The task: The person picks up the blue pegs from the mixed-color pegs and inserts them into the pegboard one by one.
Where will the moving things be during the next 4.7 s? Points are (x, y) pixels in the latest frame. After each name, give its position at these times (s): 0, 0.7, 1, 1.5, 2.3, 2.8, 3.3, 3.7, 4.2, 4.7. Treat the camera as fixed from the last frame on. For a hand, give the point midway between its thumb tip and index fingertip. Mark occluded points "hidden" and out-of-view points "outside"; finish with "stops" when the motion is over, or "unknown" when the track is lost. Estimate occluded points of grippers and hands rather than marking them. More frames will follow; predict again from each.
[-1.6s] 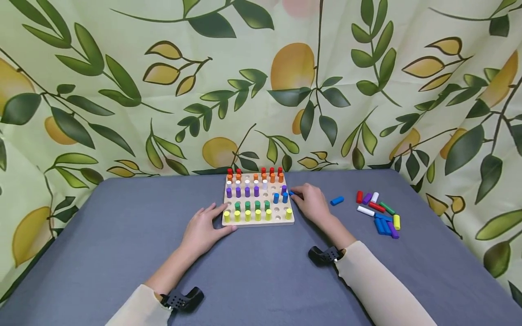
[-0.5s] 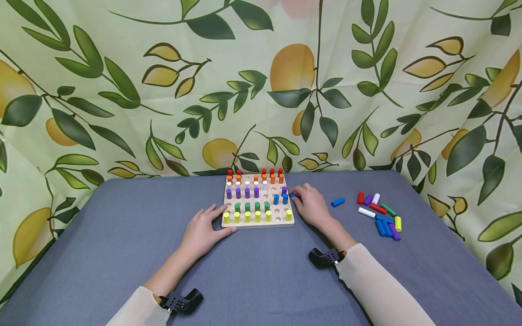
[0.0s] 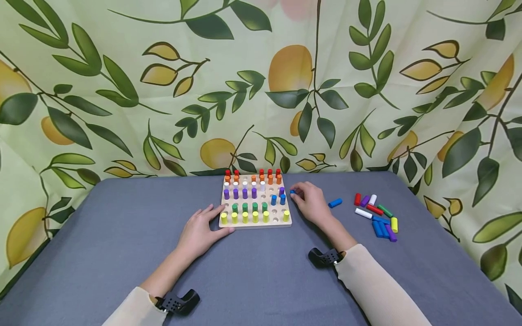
blue peg: (293, 192) (286, 182) (279, 186) (271, 188) (269, 193) (265, 197) stops
right hand: (294, 193) (286, 183) (278, 186) (272, 185) (270, 191) (266, 196) (266, 197) (266, 199) (266, 200) (271, 197)

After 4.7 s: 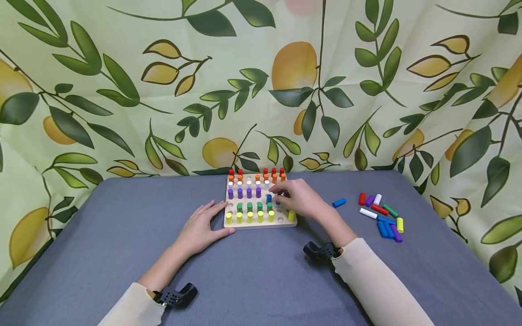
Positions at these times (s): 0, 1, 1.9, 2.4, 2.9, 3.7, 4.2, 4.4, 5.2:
blue peg: (339, 202) (339, 202) (338, 202) (331, 201) (319, 200) (303, 200) (298, 198) (300, 196) (291, 173)
right hand: (274, 197) (325, 181) (339, 201) (333, 202) (321, 201) (305, 202) (300, 201) (301, 198) (292, 177)

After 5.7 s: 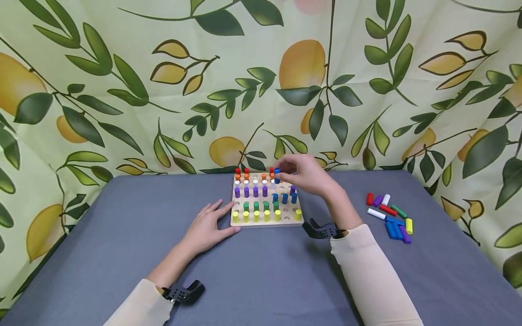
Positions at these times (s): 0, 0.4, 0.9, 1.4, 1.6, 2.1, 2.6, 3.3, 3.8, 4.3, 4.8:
blue peg: (277, 175) (270, 186) (270, 192) (267, 196) stops
right hand: (278, 176) (272, 186) (272, 191) (269, 195) (268, 197) (268, 198) (268, 200) (270, 199) (295, 189) (348, 201) (390, 218)

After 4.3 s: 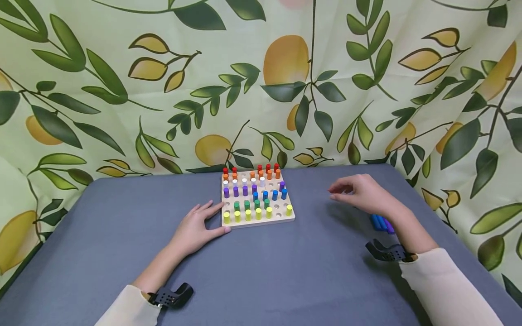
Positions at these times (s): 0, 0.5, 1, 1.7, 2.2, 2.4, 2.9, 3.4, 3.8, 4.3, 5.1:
blue peg: (376, 222) (376, 222) (375, 221) (355, 218) (334, 212) (326, 211) (313, 206) (311, 204) (310, 198) (303, 189) (275, 176)
blue peg: (383, 223) (383, 223) (383, 225) hidden hidden hidden hidden hidden hidden (321, 205) (321, 205)
right hand: (334, 196) (374, 211) (383, 222) (364, 222) (341, 215) (331, 214) (318, 210) (316, 208) (315, 203) (303, 186) (275, 177)

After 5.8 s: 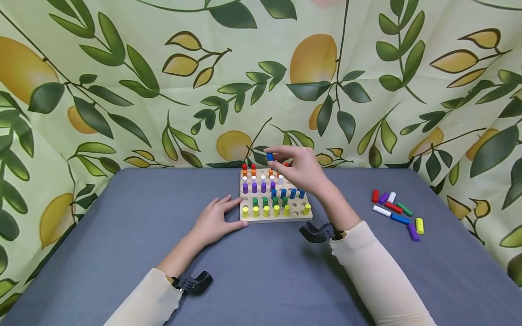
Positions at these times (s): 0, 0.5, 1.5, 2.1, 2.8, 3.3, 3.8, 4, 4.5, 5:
blue peg: (271, 158) (269, 165) (268, 177) (265, 188) (264, 191) stops
right hand: (269, 158) (266, 165) (267, 176) (266, 187) (263, 192) (264, 195) (263, 196) (263, 196) (265, 196) (278, 186)

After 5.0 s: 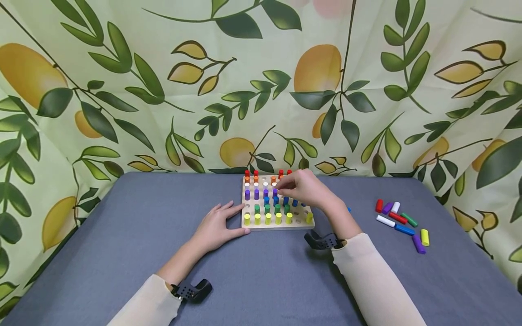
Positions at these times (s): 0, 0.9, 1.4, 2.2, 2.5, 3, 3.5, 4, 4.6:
right hand: (280, 193) (333, 201) (344, 211) (343, 214) (344, 214) (346, 210) (349, 206) (348, 208) (347, 203)

